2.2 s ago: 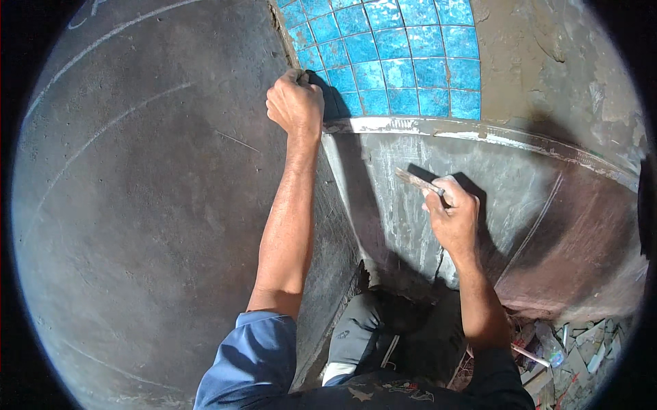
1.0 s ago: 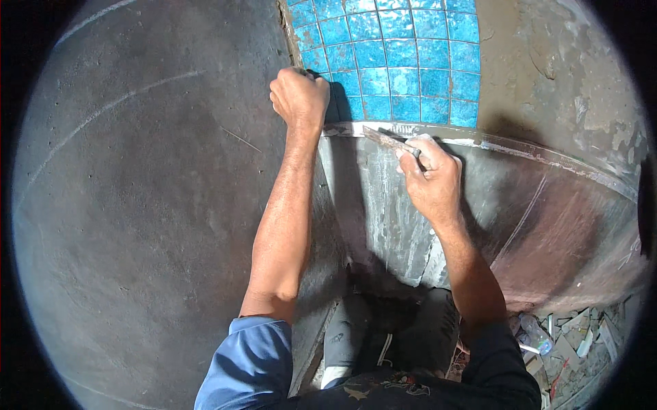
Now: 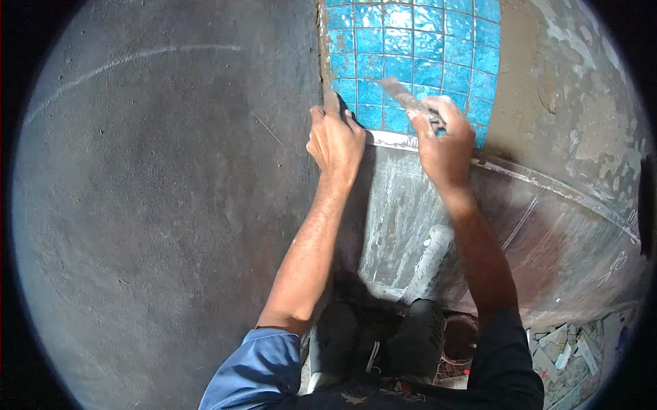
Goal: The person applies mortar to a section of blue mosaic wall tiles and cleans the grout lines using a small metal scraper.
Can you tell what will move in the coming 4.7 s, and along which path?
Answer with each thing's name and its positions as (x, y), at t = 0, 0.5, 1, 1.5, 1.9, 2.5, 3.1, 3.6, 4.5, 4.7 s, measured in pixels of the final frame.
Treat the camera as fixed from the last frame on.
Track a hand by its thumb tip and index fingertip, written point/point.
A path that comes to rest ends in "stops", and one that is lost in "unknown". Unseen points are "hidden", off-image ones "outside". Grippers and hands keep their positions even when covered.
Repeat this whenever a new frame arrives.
small metal scraper: (409, 100) (345, 98) (336, 98) (348, 72) (360, 85) (357, 110) (360, 107) (352, 110) hidden hidden
left hand: (344, 113)/(331, 95) (358, 117)/(351, 107) (365, 116)/(355, 110) (361, 116)/(350, 104) (366, 136)/(349, 116) (355, 122)/(350, 112) (356, 108)/(357, 101) (351, 114)/(358, 111) (353, 296)/(346, 297) (381, 258)/(381, 261)
right hand: (416, 110)/(420, 105) (361, 103)/(351, 93) (350, 101)/(345, 93) (354, 77)/(354, 73) (372, 89)/(373, 88) (373, 118)/(376, 113) (367, 118)/(375, 120) (366, 126)/(373, 124) (461, 394)/(452, 397) (447, 377)/(442, 383)

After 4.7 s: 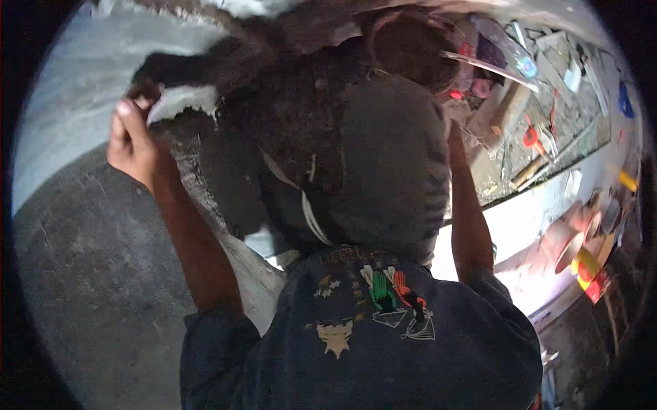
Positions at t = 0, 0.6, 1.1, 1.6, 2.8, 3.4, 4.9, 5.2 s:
small metal scraper: hidden hidden hidden (374, 87) (92, 358) hidden hidden hidden
left hand: (125, 104)/(144, 90) (209, 118)/(208, 114) (262, 105)/(259, 100) (289, 86)/(291, 84) unknown
right hand: (431, 115)/(429, 125) (329, 118)/(333, 113) (325, 107)/(316, 100) (308, 62)/(307, 59) unknown

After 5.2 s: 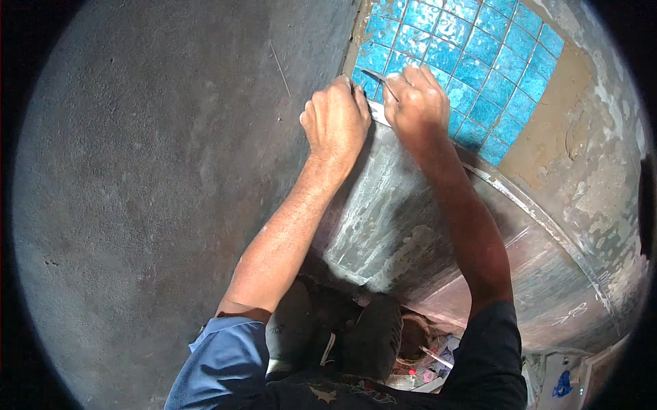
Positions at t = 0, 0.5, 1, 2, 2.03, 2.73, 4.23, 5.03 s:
small metal scraper: (380, 80) (381, 76) (383, 77) (447, 118) (442, 115) (429, 91) (442, 82) (424, 106)
left hand: (358, 91)/(347, 95) (357, 82)/(348, 87) (358, 77)/(350, 76) (364, 114)/(358, 98) (367, 118)/(361, 101) (367, 121)/(360, 97) (389, 168)/(385, 148) (379, 148)/(375, 129)
right hand: (389, 92)/(390, 85) (388, 85)/(393, 85) (387, 82)/(391, 86) (452, 122)/(454, 121) (448, 121)/(451, 120) (442, 94)/(438, 88) (440, 90)/(444, 92) (438, 114)/(439, 116)

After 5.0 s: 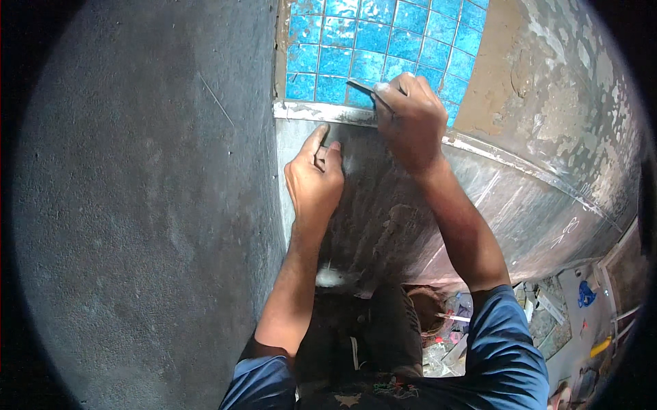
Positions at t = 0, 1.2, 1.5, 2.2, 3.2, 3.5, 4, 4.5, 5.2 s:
small metal scraper: (368, 92) (352, 87) (352, 82) (352, 54) (372, 19) (377, 9) outside outside outside
left hand: (334, 147)/(323, 129) (334, 107)/(323, 78) stops
right hand: (383, 96)/(384, 98) (366, 93)/(370, 94) (367, 84)/(369, 87) (365, 62)/(363, 58) (398, 15)/(403, 19) (390, 16)/(387, 8) outside outside outside

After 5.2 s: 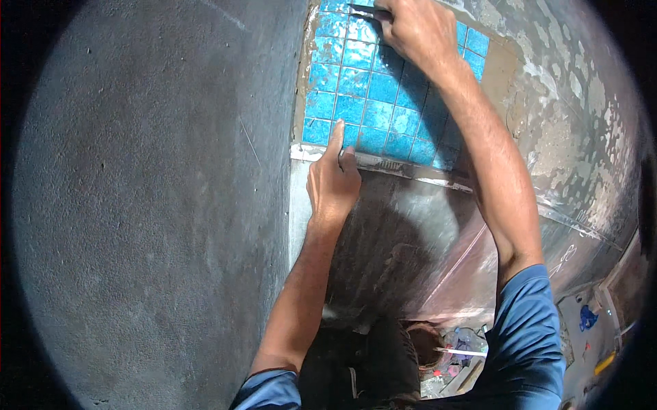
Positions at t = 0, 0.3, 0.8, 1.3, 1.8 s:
small metal scraper: (370, 10) (380, 15) (412, 25) (386, 31) (403, 225)
right hand: (389, 16)/(389, 14) (395, 14)/(396, 13) (414, 33)/(418, 32) (386, 37)/(387, 36) (390, 216)/(394, 219)

